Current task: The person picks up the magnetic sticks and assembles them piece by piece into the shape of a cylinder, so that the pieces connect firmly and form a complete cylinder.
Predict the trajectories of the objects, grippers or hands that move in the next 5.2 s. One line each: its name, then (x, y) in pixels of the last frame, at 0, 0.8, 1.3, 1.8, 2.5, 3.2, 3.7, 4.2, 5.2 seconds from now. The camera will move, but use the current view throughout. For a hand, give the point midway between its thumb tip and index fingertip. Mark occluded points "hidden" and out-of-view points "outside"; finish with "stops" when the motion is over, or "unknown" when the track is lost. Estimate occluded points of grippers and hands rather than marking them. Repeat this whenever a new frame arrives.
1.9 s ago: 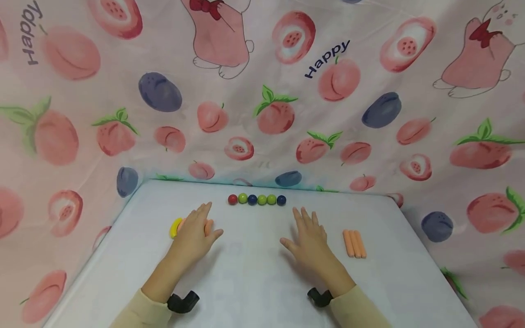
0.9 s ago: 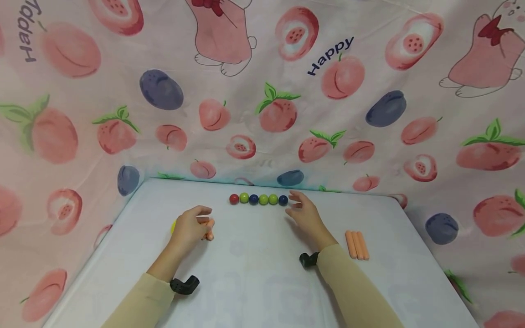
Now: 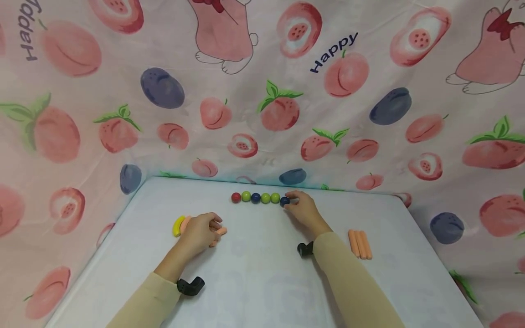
dark blue magnetic ball: (285, 201) (282, 217) (275, 233) (269, 241) (266, 240) (261, 242) (260, 245) (258, 247) (258, 252)
curved peach magnetic stick: (219, 234) (235, 243) (246, 246) (254, 245) (263, 257) (270, 258) (270, 258) (273, 258) (274, 256)
left hand: (223, 230) (238, 237) (251, 239) (258, 239) (263, 244) (259, 239) (261, 242) (260, 244) (259, 249)
right hand: (287, 200) (284, 215) (277, 230) (270, 239) (270, 238) (268, 238) (274, 248) (280, 253) (282, 249)

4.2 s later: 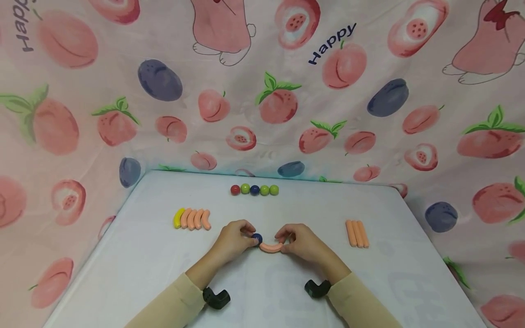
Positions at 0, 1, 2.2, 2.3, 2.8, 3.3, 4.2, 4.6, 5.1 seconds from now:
curved peach magnetic stick: (205, 219) (205, 219) (209, 220) (211, 223) (217, 225) (228, 226) (246, 232) stops
left hand: (259, 236) (258, 241) (211, 215) (213, 217) (220, 219) (231, 220) (249, 224) stops

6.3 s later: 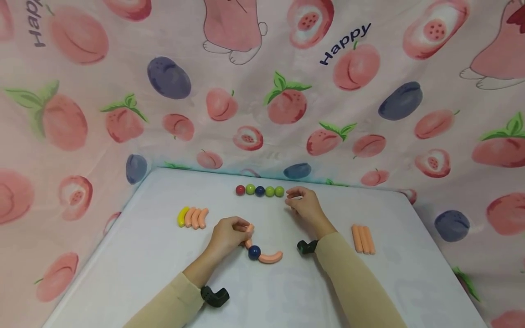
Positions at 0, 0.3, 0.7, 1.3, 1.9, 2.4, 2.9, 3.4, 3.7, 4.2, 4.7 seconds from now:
dark blue magnetic ball: (254, 252) (254, 253) (253, 254) (253, 254) (253, 254) (253, 254) (256, 256) (266, 258) (266, 260) (267, 258) (269, 250)
green magnetic ball: (280, 191) (280, 191) (279, 191) (280, 200) (275, 216) (266, 227) (263, 227) (259, 229) (255, 232) (250, 233) (244, 231)
curved peach magnetic stick: (272, 259) (271, 259) (270, 261) (269, 263) (269, 265) (269, 265) (274, 265) (282, 260) (283, 257) (282, 253) (281, 240)
curved peach magnetic stick: (248, 237) (248, 236) (248, 237) (249, 238) (251, 238) (251, 238) (252, 242) (254, 247) stops
right hand: (287, 196) (284, 191) (280, 190) (282, 198) (276, 215) (267, 225) (264, 226) (264, 225) (262, 227) (274, 223) (288, 227)

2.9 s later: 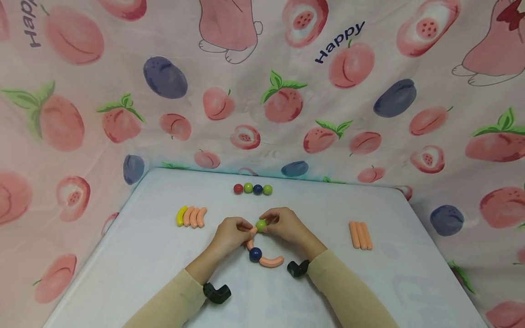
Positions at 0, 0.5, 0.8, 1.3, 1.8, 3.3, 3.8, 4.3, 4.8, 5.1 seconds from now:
dark blue magnetic ball: (255, 254) (264, 256) (265, 258) (265, 256) (267, 248) (275, 237) stops
green magnetic ball: (262, 225) (257, 227) (253, 230) (248, 231) (243, 229) (246, 237) (247, 238) (248, 242) stops
curved peach magnetic stick: (272, 262) (281, 257) (282, 254) (280, 250) (279, 238) (272, 221) (271, 221) stops
curved peach magnetic stick: (250, 240) (253, 245) (251, 248) (250, 249) (251, 247) (261, 246) (262, 246) (264, 247) stops
left hand: (255, 231) (254, 230) (254, 227) (252, 227) (247, 227) (250, 235) (250, 237) (248, 234) (238, 198) (240, 188)
right hand: (262, 224) (262, 223) (260, 225) (272, 221) (286, 224) (277, 224) (276, 222) stops

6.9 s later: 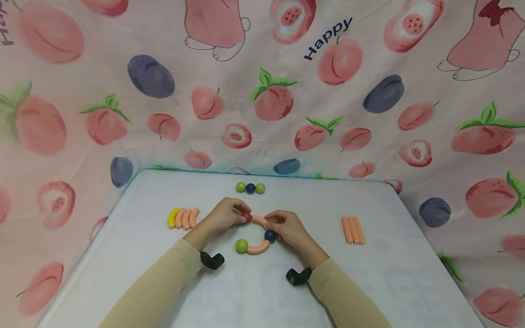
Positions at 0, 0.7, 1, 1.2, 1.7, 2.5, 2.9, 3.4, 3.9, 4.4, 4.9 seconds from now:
curved peach magnetic stick: (193, 218) (193, 218) (193, 218) (193, 218) (193, 218) (198, 225) (200, 230) (207, 231) (220, 231) (229, 230) (230, 231)
left hand: (250, 215) (244, 214) (232, 210) (222, 209) (204, 208) (204, 212) (208, 221) (219, 221) (230, 223) (237, 223) (239, 223)

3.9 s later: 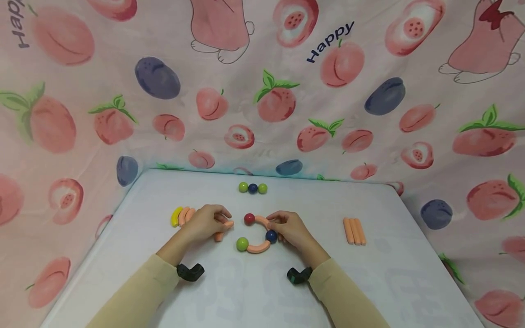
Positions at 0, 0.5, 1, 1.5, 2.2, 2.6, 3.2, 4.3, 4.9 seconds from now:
curved peach magnetic stick: (223, 229) (231, 228) (233, 229) (234, 229) (236, 227) (237, 227) (238, 226) (242, 226) (243, 225)
left hand: (232, 222) (239, 222) (241, 223) (242, 222) stops
right hand: (268, 221) (268, 221) (268, 222) (267, 222) (267, 221) (267, 220) (267, 222) (316, 218) (357, 223)

